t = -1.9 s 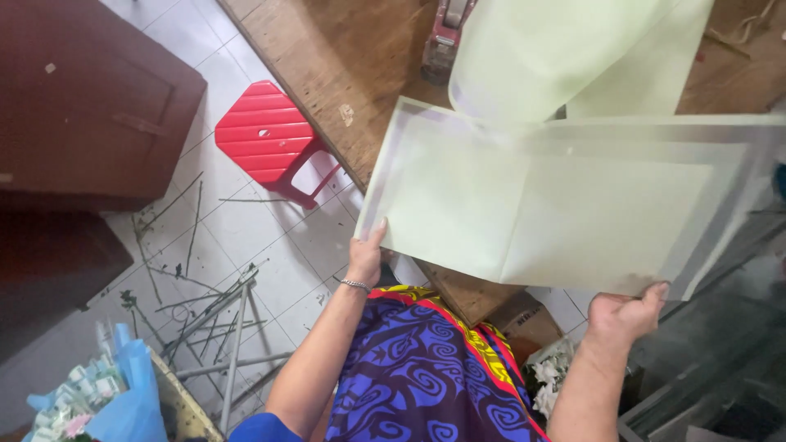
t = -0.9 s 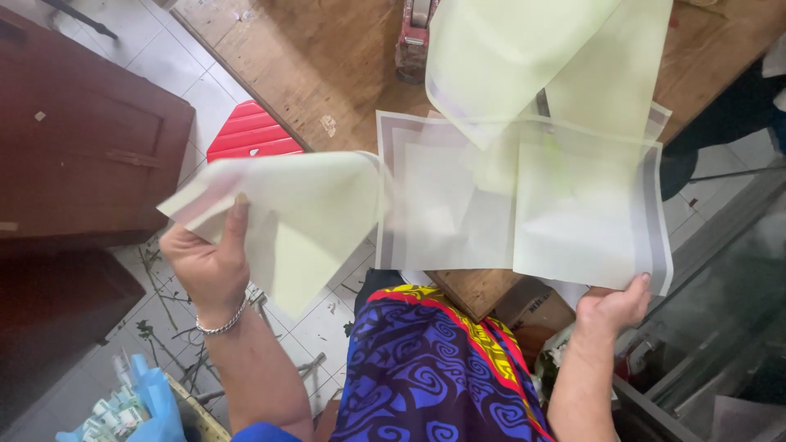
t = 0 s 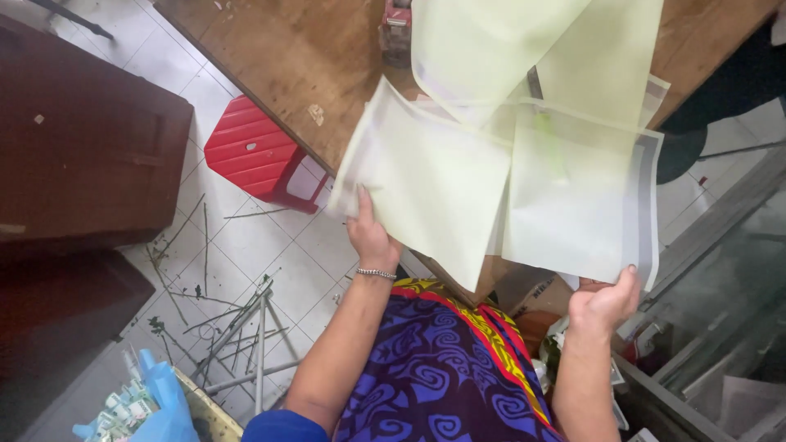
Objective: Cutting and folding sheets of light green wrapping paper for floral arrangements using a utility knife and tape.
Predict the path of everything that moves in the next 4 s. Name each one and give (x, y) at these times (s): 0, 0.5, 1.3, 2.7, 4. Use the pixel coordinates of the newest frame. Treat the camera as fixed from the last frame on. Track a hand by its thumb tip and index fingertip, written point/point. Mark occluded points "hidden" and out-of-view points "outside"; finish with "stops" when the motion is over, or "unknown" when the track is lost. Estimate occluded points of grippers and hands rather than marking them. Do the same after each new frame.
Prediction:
folded light green wrapping paper: (565, 194) (566, 196) (444, 169) (422, 187) (541, 176)
square light green paper sheet: (424, 182) (423, 187) (368, 179) hidden hidden
left hand: (362, 189)/(373, 183) (384, 235)/(382, 231) (378, 232)/(377, 225) (374, 197)/(349, 166) (419, 170)/(428, 96)
right hand: (630, 269)/(633, 261) (646, 270)/(652, 268) (438, 240)/(444, 218) (472, 204)/(472, 194) (614, 218)/(624, 195)

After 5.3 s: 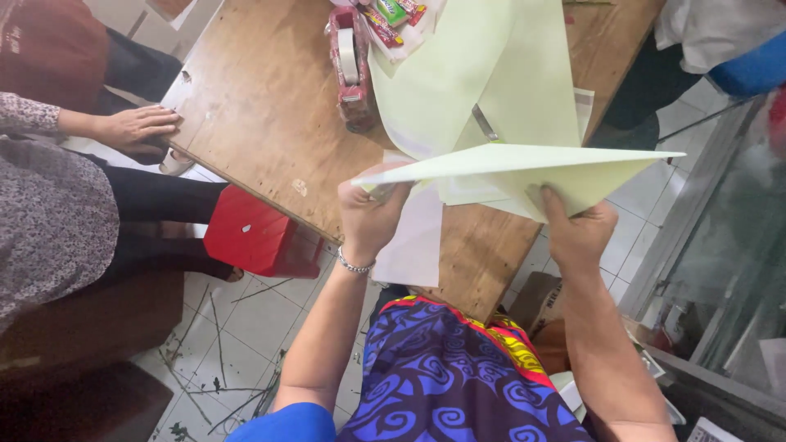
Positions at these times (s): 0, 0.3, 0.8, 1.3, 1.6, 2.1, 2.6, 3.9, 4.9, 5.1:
green utility knife: (486, 125) (486, 125) (486, 125) (486, 125) (486, 125) (486, 125) (486, 125) (558, 272) (592, 290) (587, 287)
folded light green wrapping paper: (522, 172) (511, 196) (501, 223) (493, 218) (469, 216) (448, 209) (423, 216) (432, 242) (442, 229) (442, 228)
left hand: (414, 176)/(412, 173) (409, 197)/(406, 179) (404, 191)/(403, 177) (405, 186)/(402, 167) (402, 176)/(399, 164) (350, 182)/(371, 191) (391, 263)/(391, 265) (418, 309)/(417, 310) (463, 250)/(474, 249) (463, 249)/(474, 249)
right hand: (546, 191)/(548, 181) (537, 209)/(543, 193) (535, 210)/(544, 199) (523, 206)/(530, 196) (527, 222)/(528, 208) (482, 232)/(484, 237) (451, 274)/(448, 271) (526, 268)/(530, 267) (589, 275)/(587, 240) (586, 265)/(594, 230)

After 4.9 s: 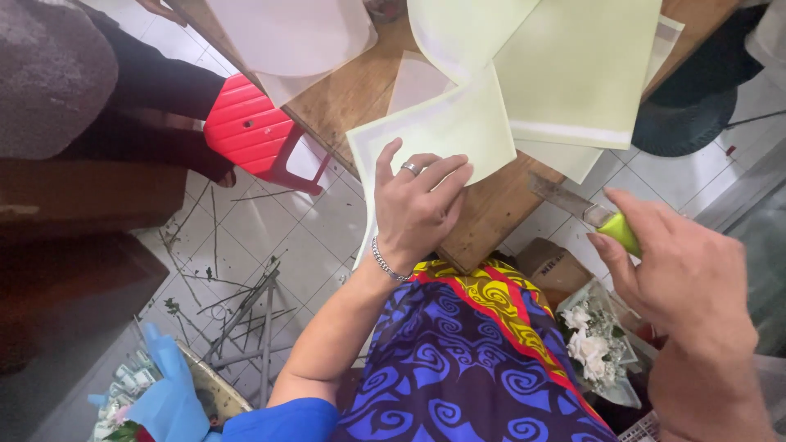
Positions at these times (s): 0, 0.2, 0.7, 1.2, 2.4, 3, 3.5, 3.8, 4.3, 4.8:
green utility knife: (596, 216) (593, 208) (595, 194) (607, 201) (620, 227) (646, 280) (599, 269) (600, 259) (575, 257) (572, 260)
folded light green wrapping paper: (436, 141) (436, 141) (435, 142) (443, 141) (448, 149) (475, 165) (468, 175) (468, 165) (460, 164) (455, 163)
left hand: (454, 173)/(467, 173) (456, 172)/(467, 173) (459, 172)/(471, 170) (468, 175)/(479, 175) (483, 186)/(488, 187) (518, 220)/(518, 226) (513, 242)/(526, 232) (506, 244)/(516, 235) (514, 248)/(515, 231) (556, 195)/(533, 136)
right hand: (594, 235)/(607, 194) (595, 221)/(619, 181) (602, 218)/(623, 178) (607, 223)/(634, 188) (610, 237)/(644, 207) (599, 281)/(623, 279) (558, 280)/(573, 260) (551, 271)/(575, 242) (537, 265)/(557, 231) (535, 264)/(554, 236)

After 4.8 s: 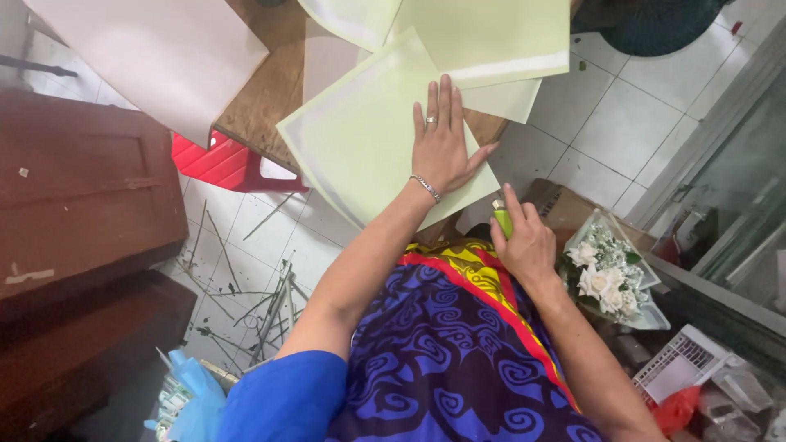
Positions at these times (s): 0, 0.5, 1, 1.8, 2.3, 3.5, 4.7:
green utility knife: (501, 216) (507, 215) (509, 215) (516, 209) (512, 200) (502, 181) (488, 156)
left hand: (497, 143)/(456, 87) (506, 163)/(454, 88) (505, 161)/(456, 88) (493, 141)/(455, 88) (484, 134)/(456, 89) (472, 99)/(431, 48) (459, 91)/(431, 48)
right hand: (494, 220)/(506, 186) (499, 220)/(514, 200) (504, 219)/(517, 199) (510, 214)/(521, 195) (508, 205)/(519, 186) (501, 194)/(509, 173) (484, 161)/(503, 160)

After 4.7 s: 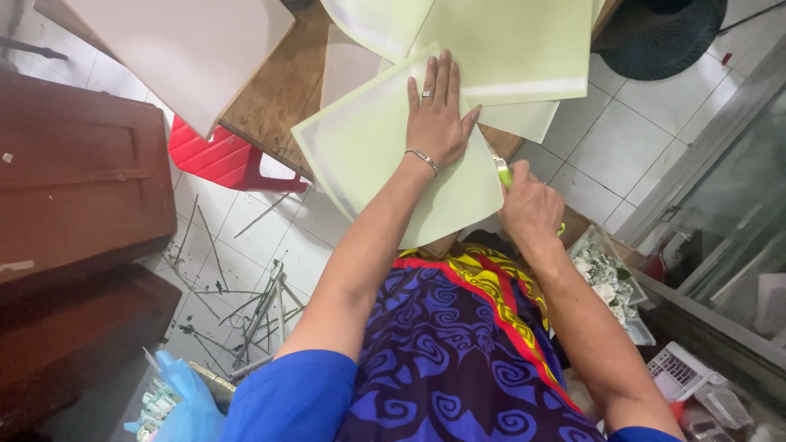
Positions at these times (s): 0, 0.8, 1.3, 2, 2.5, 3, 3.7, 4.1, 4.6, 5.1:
green utility knife: (502, 172) (505, 179) (497, 165) (487, 143) (483, 135) (485, 136) (478, 116) (474, 109) (468, 102) (468, 73)
left hand: (478, 106)/(453, 63) (480, 108)/(453, 64) (480, 109)/(452, 64) (481, 108)/(452, 63) (479, 113)/(449, 57) (483, 127)/(443, 49) (469, 98)/(444, 50) (464, 95)/(438, 45) (461, 96)/(436, 45) (453, 102)/(433, 45)
right hand: (498, 177)/(516, 176) (513, 200)/(509, 167) (508, 196)/(503, 156) (492, 161)/(495, 133) (485, 155)/(491, 128) (486, 154)/(490, 125) (477, 136)/(480, 107) (473, 126)/(476, 96) (467, 118)/(472, 87) (469, 98)/(475, 65)

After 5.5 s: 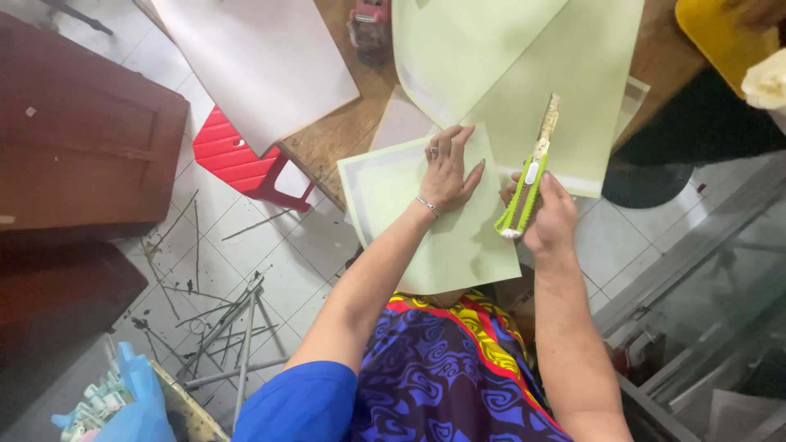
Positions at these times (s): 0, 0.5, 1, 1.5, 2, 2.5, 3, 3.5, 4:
green utility knife: (531, 172) (445, 57) (446, 62) (446, 62) (446, 62) hidden hidden hidden hidden
folded light green wrapping paper: (424, 206) (420, 212) (417, 213) (431, 219) (451, 201) (490, 153) (467, 152) (456, 144) (450, 136)
left hand: (480, 167)/(471, 127) (356, 245)/(345, 237) (364, 241)/(359, 254) (364, 210)/(342, 213) (383, 191)/(369, 195) (421, 146)/(412, 153) (399, 137)/(391, 139) (393, 126)/(384, 123) (469, 177)/(461, 160)
right hand: (542, 174)/(534, 164) (440, 47)/(453, 42) (475, 225)/(504, 231) (474, 282)/(484, 278) (500, 248)/(499, 251) (536, 213)/(535, 216) (526, 195)/(515, 199) (500, 196)/(496, 199) (459, 173)/(462, 186)

